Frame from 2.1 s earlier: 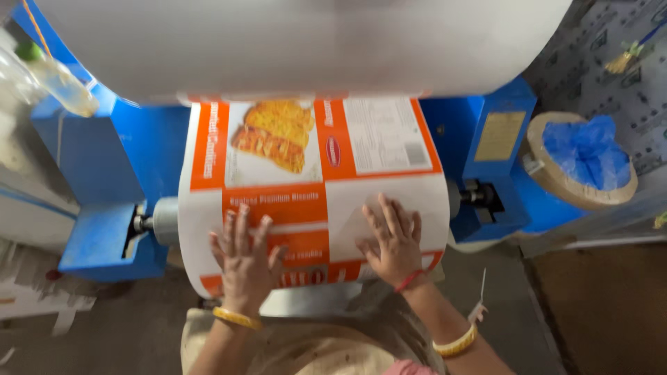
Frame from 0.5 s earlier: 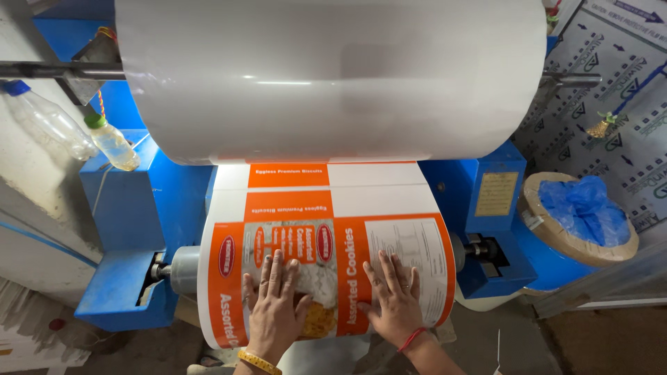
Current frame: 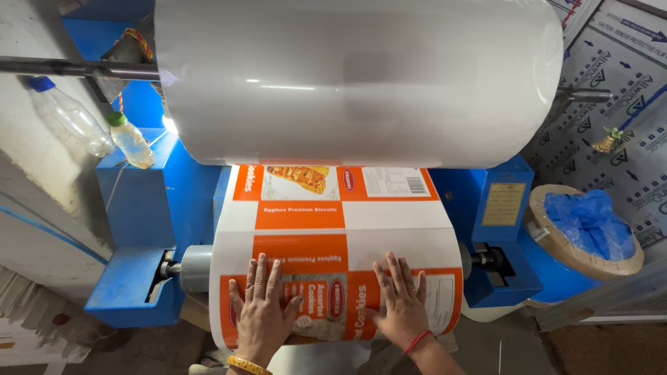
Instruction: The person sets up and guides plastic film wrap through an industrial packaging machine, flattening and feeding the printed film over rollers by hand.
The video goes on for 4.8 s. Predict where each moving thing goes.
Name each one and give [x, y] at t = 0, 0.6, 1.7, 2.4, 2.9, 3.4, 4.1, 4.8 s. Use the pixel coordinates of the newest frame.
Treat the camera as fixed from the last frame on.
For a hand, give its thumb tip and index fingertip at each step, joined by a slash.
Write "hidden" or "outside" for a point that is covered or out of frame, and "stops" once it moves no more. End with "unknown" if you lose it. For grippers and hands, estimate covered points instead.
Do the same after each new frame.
left hand: [298, 298]/[275, 263] [305, 301]/[286, 262] [362, 298]/[356, 260] [381, 290]/[370, 245] [271, 263]/[242, 231] [261, 318]/[233, 285] [272, 311]/[255, 276] [320, 291]/[312, 254]
right hand: [360, 314]/[375, 260] [364, 318]/[371, 264] [378, 314]/[393, 272] [385, 318]/[403, 276] [379, 305]/[400, 265] [278, 285]/[284, 238] [375, 227]/[385, 202] [377, 308]/[395, 269]

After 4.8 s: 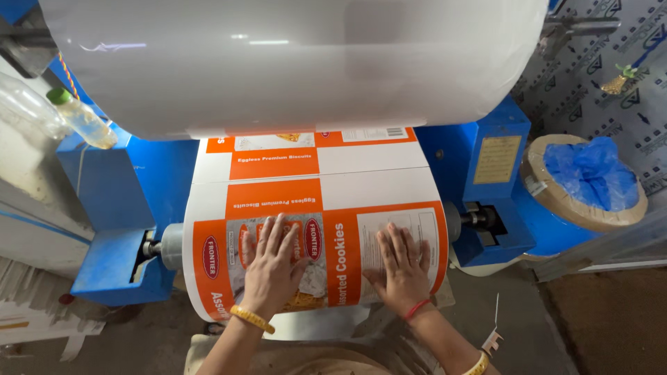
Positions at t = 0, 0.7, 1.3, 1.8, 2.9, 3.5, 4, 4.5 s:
left hand: [306, 260]/[295, 224] [318, 256]/[305, 220] [259, 244]/[226, 214] [256, 292]/[231, 267] [258, 288]/[244, 264] [304, 285]/[293, 254] [335, 228]/[325, 195] [251, 243]/[235, 215]
right hand: [365, 273]/[382, 233] [374, 300]/[375, 271] [358, 291]/[361, 256] [341, 256]/[344, 218] [368, 231]/[380, 199] [376, 301]/[384, 266] [392, 317]/[390, 286] [342, 262]/[342, 225]

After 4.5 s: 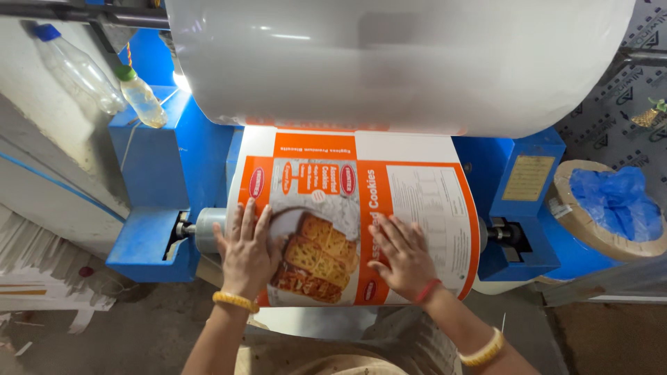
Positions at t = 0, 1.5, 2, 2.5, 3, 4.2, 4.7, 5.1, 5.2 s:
left hand: [280, 235]/[267, 205] [312, 292]/[302, 264] [374, 268]/[373, 235] [294, 224]/[278, 193] [283, 278]/[273, 248] [390, 256]/[387, 222] [303, 186]/[285, 161] [278, 222]/[256, 193] [277, 237]/[254, 205]
right hand: [367, 263]/[371, 226] [353, 308]/[356, 265] [369, 338]/[363, 304] [388, 302]/[386, 268] [366, 241]/[375, 205] [357, 316]/[363, 278] [364, 326]/[357, 297] [316, 254]/[315, 213] [309, 240]/[309, 201]

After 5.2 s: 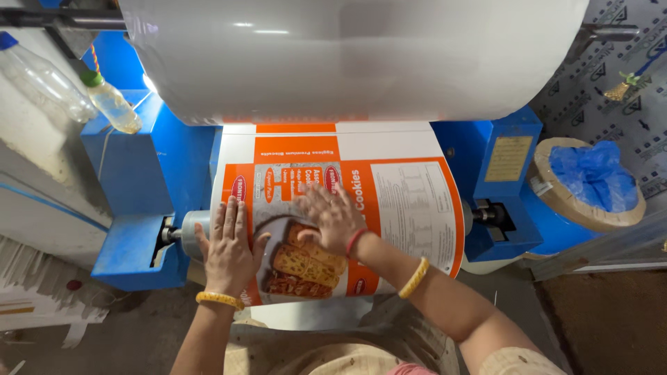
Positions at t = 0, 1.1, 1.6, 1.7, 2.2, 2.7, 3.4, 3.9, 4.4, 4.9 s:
left hand: [265, 234]/[240, 204] [280, 273]/[262, 240] [330, 271]/[321, 238] [342, 270]/[337, 236] [331, 209]/[323, 182] [254, 221]/[233, 195] [255, 274]/[234, 249] [279, 272]/[264, 244] [315, 264]/[306, 233] [354, 261]/[350, 228]
right hand: [297, 235]/[295, 196] [375, 244]/[390, 206] [377, 287]/[388, 256] [380, 296]/[386, 265] [369, 290]/[369, 261] [360, 249]/[361, 215] [369, 193]/[377, 164] [374, 200]/[382, 170] [378, 241]/[388, 213] [374, 243]/[382, 212]

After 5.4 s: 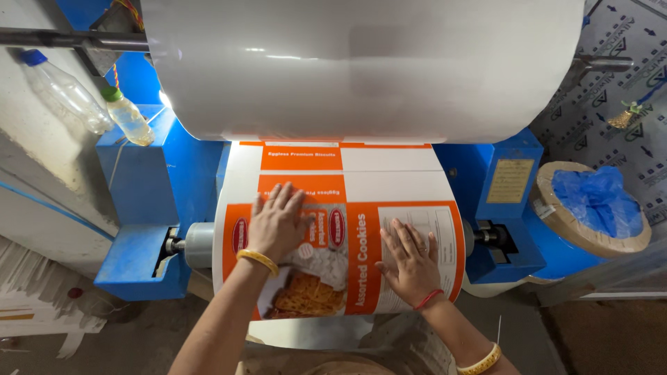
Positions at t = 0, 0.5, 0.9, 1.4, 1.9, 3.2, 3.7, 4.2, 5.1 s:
left hand: [310, 215]/[301, 190] [286, 231]/[268, 203] [283, 279]/[267, 246] [279, 322]/[265, 298] [297, 309]/[287, 284] [266, 223]/[254, 199] [269, 282]/[251, 252] [294, 295]/[282, 261] [300, 220]/[285, 194]
right hand: [375, 265]/[383, 231] [375, 252]/[381, 218] [363, 232]/[372, 199] [367, 225]/[377, 194] [370, 227]/[378, 195] [366, 295]/[372, 261] [349, 222]/[355, 189] [368, 222]/[377, 192] [378, 299]/[382, 273]

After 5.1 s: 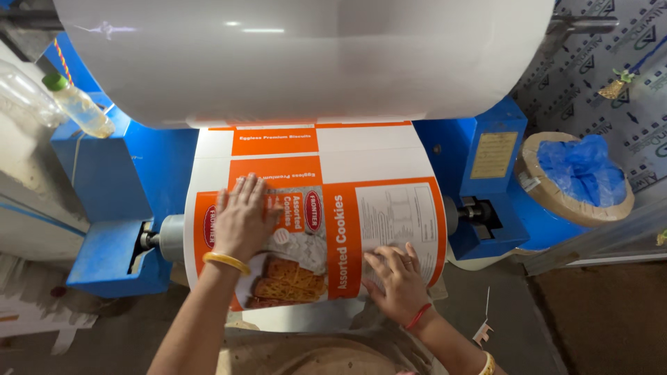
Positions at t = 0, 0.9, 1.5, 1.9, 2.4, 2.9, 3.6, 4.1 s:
left hand: [279, 207]/[263, 180] [244, 283]/[221, 261] [326, 258]/[319, 232] [301, 211]/[293, 184] [240, 240]/[222, 214] [241, 291]/[224, 271] [339, 256]/[335, 224] [272, 205]/[255, 179]
right hand: [363, 281]/[366, 255] [354, 196]/[363, 167] [356, 248]/[371, 207] [366, 277]/[374, 248] [347, 242]/[351, 207] [346, 193]/[356, 166] [354, 271]/[364, 231] [365, 292]/[370, 263]

